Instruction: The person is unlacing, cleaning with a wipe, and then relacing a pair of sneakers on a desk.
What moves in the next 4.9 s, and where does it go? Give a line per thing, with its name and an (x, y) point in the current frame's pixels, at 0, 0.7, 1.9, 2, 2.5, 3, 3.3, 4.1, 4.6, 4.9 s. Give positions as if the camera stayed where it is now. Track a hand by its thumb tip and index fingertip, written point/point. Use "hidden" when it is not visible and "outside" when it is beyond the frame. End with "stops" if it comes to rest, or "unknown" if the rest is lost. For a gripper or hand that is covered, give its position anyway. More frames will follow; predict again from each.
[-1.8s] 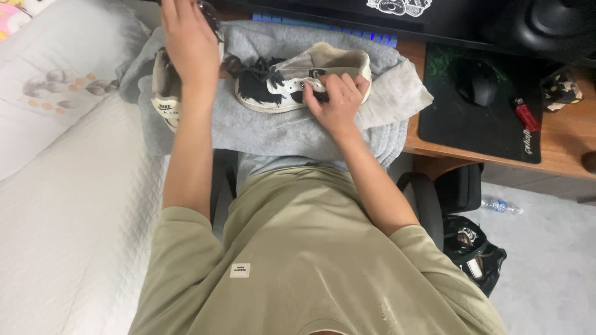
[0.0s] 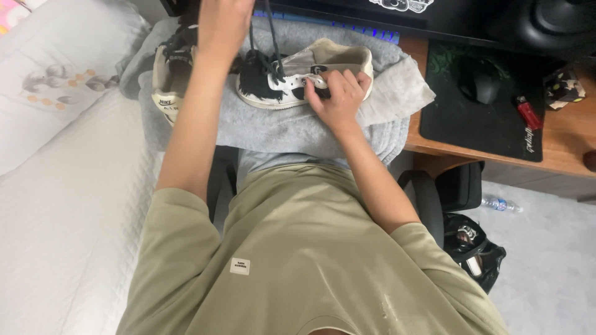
black shoelace: hidden (266, 55) (264, 55) (269, 66) (271, 65) (267, 62) (272, 64) (276, 63) (262, 63) (271, 64)

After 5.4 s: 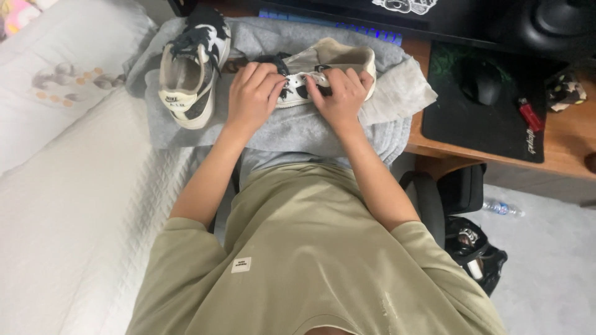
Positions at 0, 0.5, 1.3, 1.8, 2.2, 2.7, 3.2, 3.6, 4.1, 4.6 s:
black shoelace: (272, 62) (261, 69) (261, 77) (274, 72) (300, 103) stops
left hand: (282, 79)/(279, 78) (222, 63)/(220, 42) (232, 63)/(232, 66) (275, 80)/(270, 84) (277, 63)/(280, 59) (277, 68)/(269, 76) (282, 76)/(277, 84) (274, 71)/(270, 82) (269, 74)/(268, 79) (275, 80)/(271, 87)

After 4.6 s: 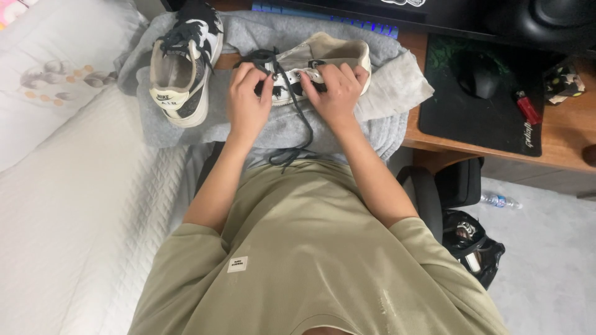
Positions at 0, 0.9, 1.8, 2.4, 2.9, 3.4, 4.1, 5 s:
black shoelace: (296, 100) (296, 100) (296, 100) (299, 93) (296, 88) (294, 93) stops
left hand: (269, 76)/(265, 82) (262, 72)/(258, 67) (264, 81)/(261, 77) (273, 79)/(275, 69) (279, 78)/(279, 77) (242, 66)/(242, 56) (227, 67)/(228, 58) (236, 43)/(234, 26)

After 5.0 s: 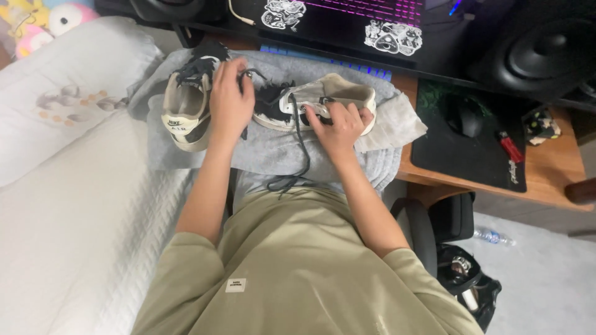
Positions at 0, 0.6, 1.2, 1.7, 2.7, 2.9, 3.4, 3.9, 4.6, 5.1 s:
black shoelace: (298, 126) (298, 125) (300, 129) (299, 128) (311, 142) (316, 140) (323, 133) (318, 126) (314, 131) (344, 130)
left hand: (246, 77)/(246, 63) (279, 84)/(277, 84) (290, 94)/(300, 96) (301, 93)/(301, 99) (302, 115)/(299, 81) (302, 115)/(294, 79) (279, 103)/(269, 88) (261, 129)/(250, 127) (291, 94)/(298, 71) (304, 96)/(291, 64)
right hand: (307, 106)/(327, 113) (307, 102)/(327, 114) (308, 102)/(328, 115) (307, 100)/(328, 113) (301, 103)/(311, 98) (304, 94)/(313, 97) (319, 85)/(321, 95) (317, 78)/(325, 87) (315, 85)/(321, 90) (380, 79)/(373, 89)

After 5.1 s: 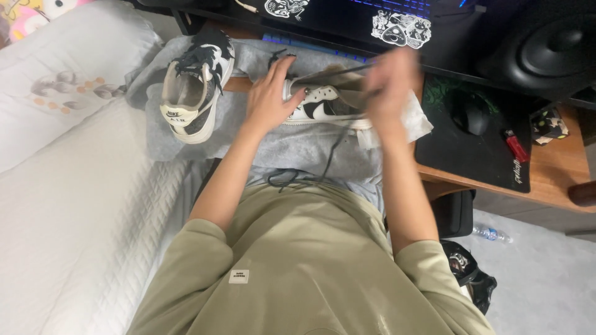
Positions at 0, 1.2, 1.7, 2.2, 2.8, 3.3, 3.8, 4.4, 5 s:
black shoelace: (346, 126) (312, 174) (347, 122) (352, 126) (347, 135) (349, 131) (348, 131) (352, 124) (330, 91)
left hand: (306, 89)/(293, 55) (306, 108)/(292, 57) (315, 107)/(290, 54) (315, 109)/(288, 56) (308, 106)/(292, 74) (293, 80)/(289, 67) (294, 80)/(292, 69) (294, 78)/(293, 74) (321, 115)/(327, 115)
right hand: (385, 73)/(377, 83) (300, 82)/(304, 88) (374, 32)/(370, 35) (345, 37)/(340, 43) (334, 73)/(352, 63) (327, 88)/(340, 74) (312, 90)/(310, 87) (331, 57)/(330, 58) outside/(434, 6)

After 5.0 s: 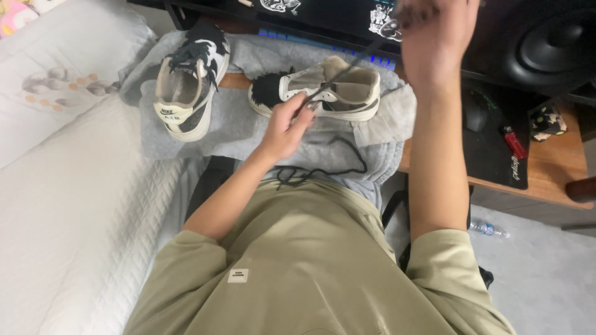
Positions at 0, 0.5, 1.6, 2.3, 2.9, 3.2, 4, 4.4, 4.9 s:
black and white sneaker: (317, 93) (317, 93) (317, 93) (317, 93) (313, 94) (315, 92) (332, 86) (319, 96) (319, 92)
black shoelace: (326, 88) (345, 142) (290, 100) (259, 65) (244, 95) (224, 101) stops
white cleaning wipe: (389, 121) (389, 121) (389, 121) (389, 121) (389, 121) (389, 121) (392, 119) (427, 94) (281, 101)
left hand: (317, 112)/(323, 112) (319, 191)/(320, 176) (310, 65)/(308, 66) (253, 63)/(258, 50) (245, 90)/(240, 52) (282, 121)/(278, 70) (300, 118)/(283, 61) (284, 132)/(269, 78) (248, 109)/(259, 74)
right hand: outside/(432, 1) (356, 99)/(353, 93) (287, 92)/(292, 102) (270, 48)/(269, 42) (325, 107)/(312, 73) (331, 93)/(324, 82) (411, 112)/(416, 112) (449, 103)/(473, 101) (279, 137)/(269, 114)

